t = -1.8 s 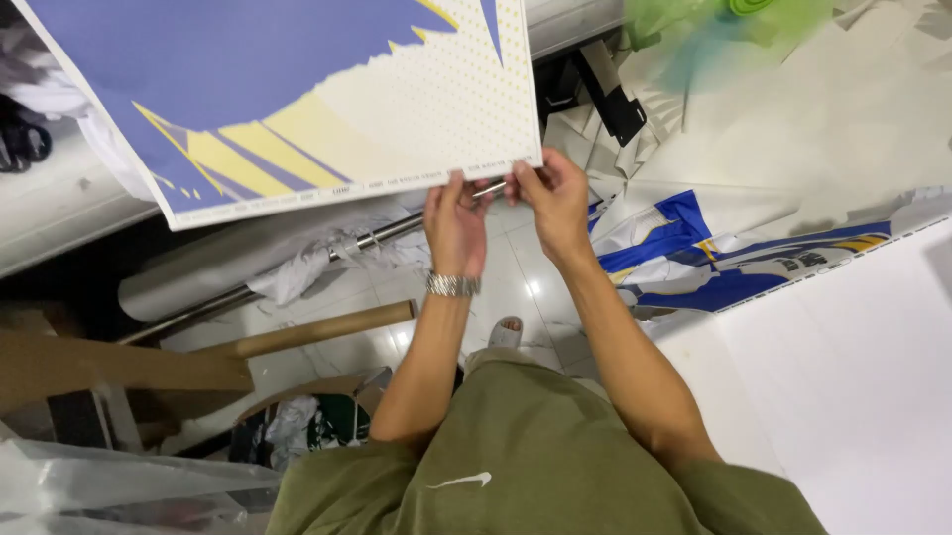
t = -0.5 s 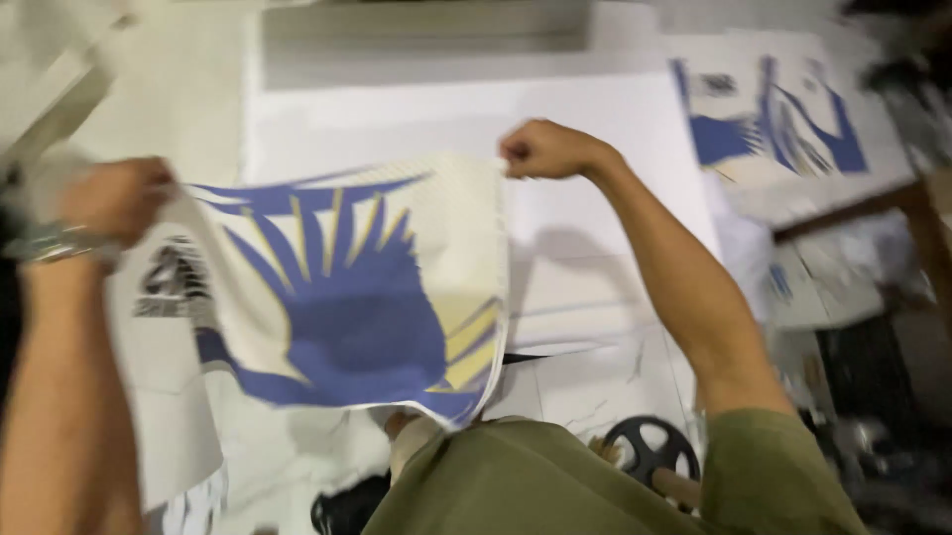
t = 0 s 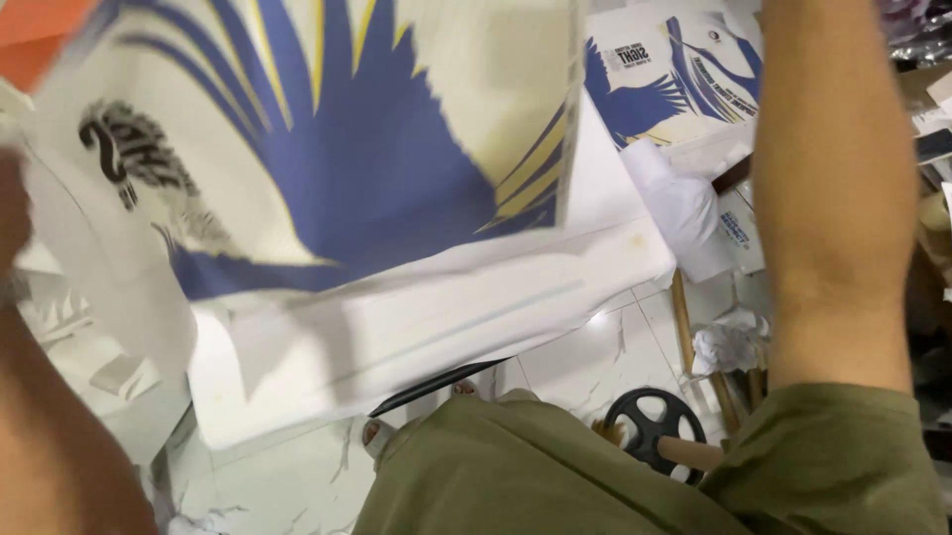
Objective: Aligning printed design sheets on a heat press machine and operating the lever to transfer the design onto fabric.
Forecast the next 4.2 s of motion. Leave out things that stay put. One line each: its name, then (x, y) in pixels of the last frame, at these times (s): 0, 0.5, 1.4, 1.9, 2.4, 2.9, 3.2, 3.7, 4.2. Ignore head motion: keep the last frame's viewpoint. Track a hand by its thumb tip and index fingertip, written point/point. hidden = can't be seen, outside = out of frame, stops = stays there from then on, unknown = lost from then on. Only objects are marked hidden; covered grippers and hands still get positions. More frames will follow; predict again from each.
blue and yellow printed transfer sheet: (320, 149) (453, 192) (435, 226) (414, 233) (430, 195) (346, 194) (317, 193) (336, 210) (394, 192)
left hand: (26, 186)/(2, 149) (280, 401)/(287, 391) (432, 333)/(430, 304) (353, 223)/(339, 205) (387, 145)/(370, 124) (246, 141)/(231, 130) (185, 166)/(159, 152) (248, 253)/(222, 243) (286, 242)/(265, 227)

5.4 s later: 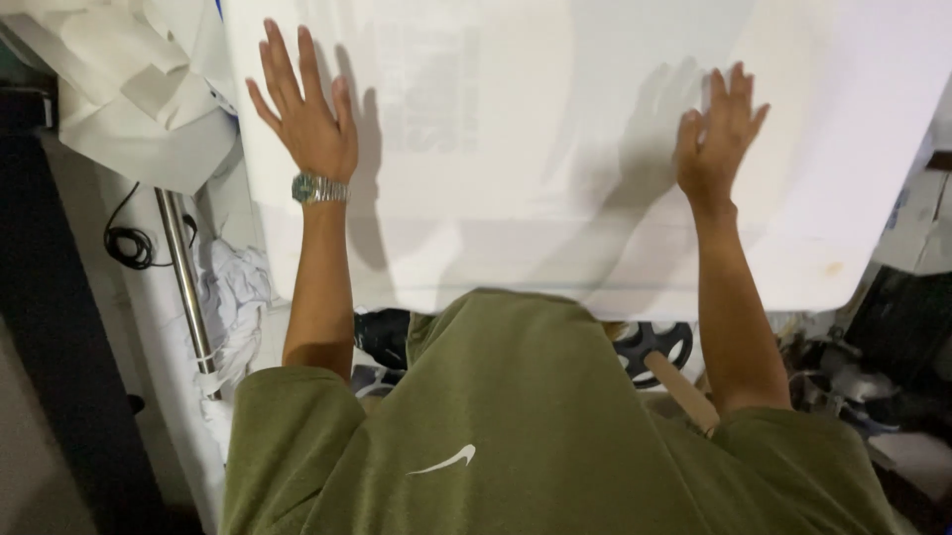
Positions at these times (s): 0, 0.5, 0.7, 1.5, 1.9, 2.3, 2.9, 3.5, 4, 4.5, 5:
blue and yellow printed transfer sheet: (528, 82) (516, 152) (504, 147) (498, 164) (501, 178) (493, 163) (497, 91) (493, 133) (502, 147) (505, 116) (494, 136)
left hand: (335, 81)/(298, 35) (322, 148)/(279, 110) (311, 150)/(248, 123) (279, 159)/(233, 139) (302, 167)/(250, 149) (302, 176)/(249, 151) (304, 172)/(243, 151) (296, 173)/(247, 154) (321, 173)/(258, 158) (326, 188)/(262, 170) (325, 185)/(264, 168)
right hand: (693, 117)/(710, 79) (711, 193)/(735, 159) (711, 201)/(747, 176) (698, 230)/(740, 207) (709, 227)/(744, 208) (720, 234)/(731, 224) (708, 228)/(731, 221) (704, 232)/(718, 227) (709, 227)/(729, 220) (720, 234)/(733, 233) (721, 235)/(732, 234)

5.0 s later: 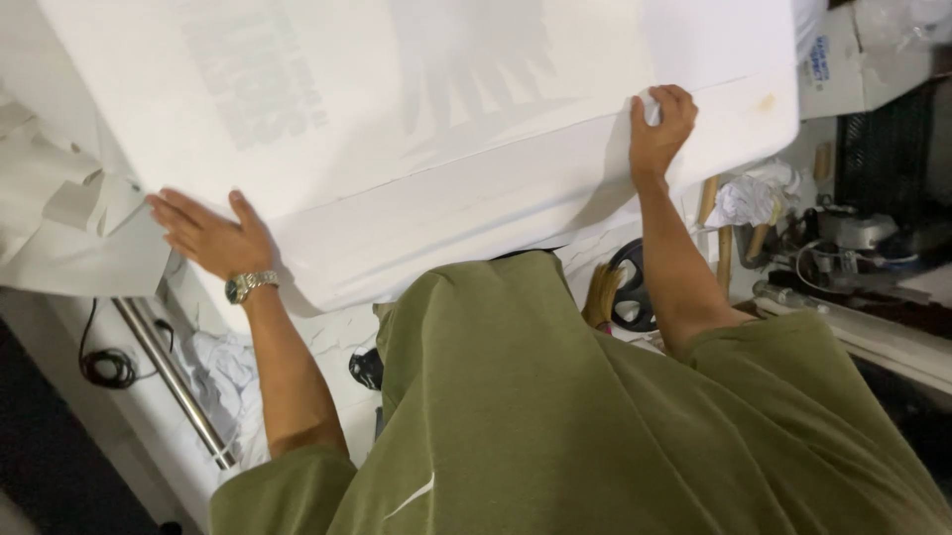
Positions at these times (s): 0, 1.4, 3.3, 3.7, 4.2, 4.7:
blue and yellow printed transfer sheet: (372, 74) (397, 112) outside outside outside (342, 17)
left hand: (229, 190)/(159, 193) (210, 193)/(161, 178) (426, 51)/(427, 10) (422, 44)/(422, 5) (416, 41)/outside (411, 97)/(419, 42)
right hand: (639, 97)/(649, 90) (620, 91)/(637, 81) outside outside outside outside

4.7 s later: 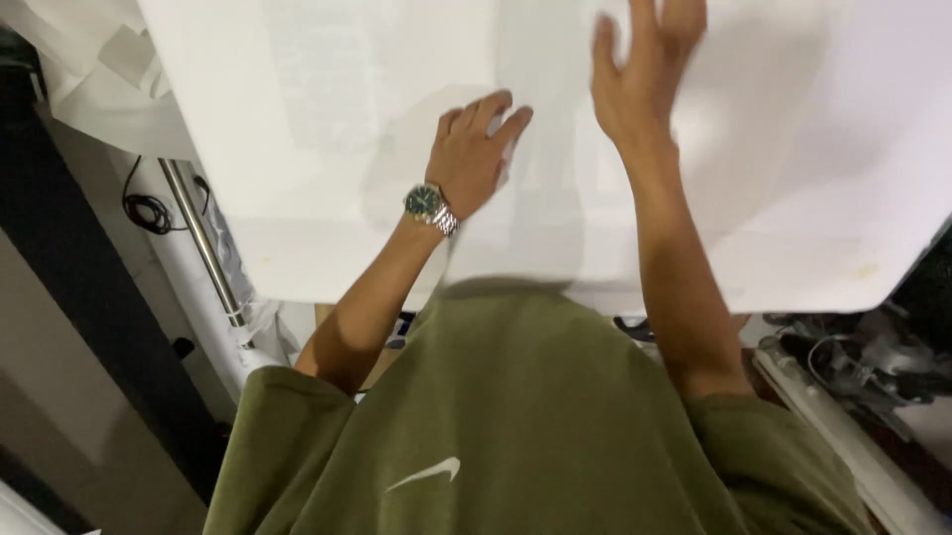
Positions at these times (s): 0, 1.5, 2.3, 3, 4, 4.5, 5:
blue and yellow printed transfer sheet: (446, 89) (453, 257) (399, 283) stops
small piece of white tape: hidden hidden hidden hidden (450, 232) (459, 228) (435, 251)
left hand: (496, 161)/(526, 115) (264, 165)/(224, 138) (454, 272)/(449, 229) (372, 273)/(355, 234) (443, 213)/(440, 222) (445, 218)/(444, 221) (429, 257)/(429, 244)
right hand: (627, 66)/(631, 11) (725, 231)/(753, 199) (493, 279)/(490, 238) (631, 277)/(656, 240) (446, 245)/(454, 242) (474, 225)/(471, 230) (441, 252)/(447, 248)

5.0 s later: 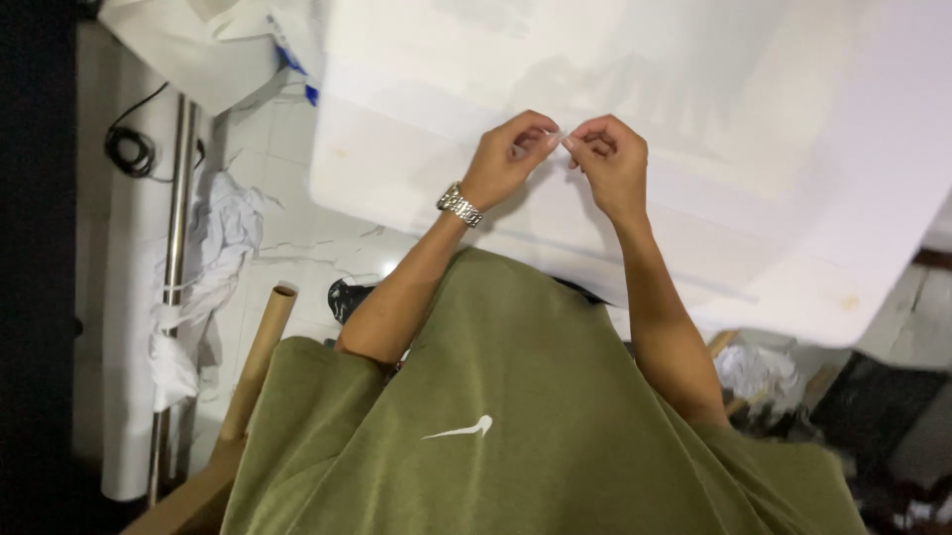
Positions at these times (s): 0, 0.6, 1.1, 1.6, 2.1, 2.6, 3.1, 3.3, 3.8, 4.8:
blue and yellow printed transfer sheet: (595, 67) (595, 67) (595, 67) (595, 67) (595, 67) (595, 67) (595, 67) (595, 67) (595, 67) (626, 77)
small piece of white tape: (562, 137) (386, 127) outside hidden hidden hidden hidden hidden hidden hidden
left hand: (555, 141)/(558, 131) (382, 130)/(384, 125) outside outside outside (367, 136)/(359, 95) (592, 213)/(604, 170) (580, 213)/(591, 171) (390, 130)/(373, 87) (386, 55)/(357, 9)
right hand: (568, 139)/(576, 135) (488, 140)/(482, 130) (379, 182)/(382, 185) (304, 165)/(304, 169) (297, 155)/(305, 167) (564, 174)/(567, 150) (624, 231)/(640, 193) (685, 238)/(715, 202) (816, 270)/(843, 246) (791, 188)/(802, 196)

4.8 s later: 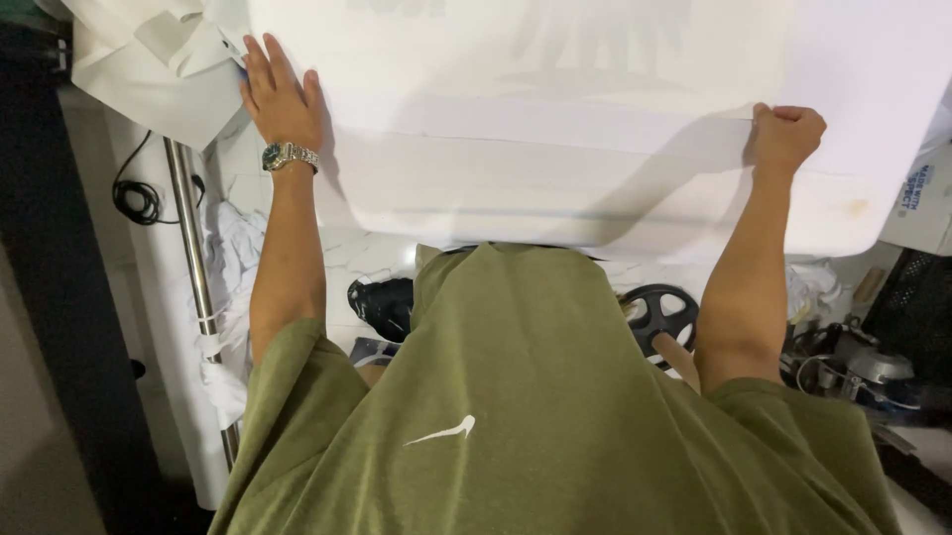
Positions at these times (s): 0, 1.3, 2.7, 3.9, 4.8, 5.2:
blue and yellow printed transfer sheet: (521, 48) outside outside (512, 11) (507, 45) (510, 39)
left hand: (307, 72)/(264, 36) (299, 67)/(282, 59) outside (305, 44)/(264, 5) (307, 60)/(249, 32) (310, 61)/(251, 34)
right hand: (760, 107)/(773, 113) (770, 148)/(792, 148) outside (725, 106)/(751, 66) (713, 135)/(765, 115) (711, 137)/(766, 116)

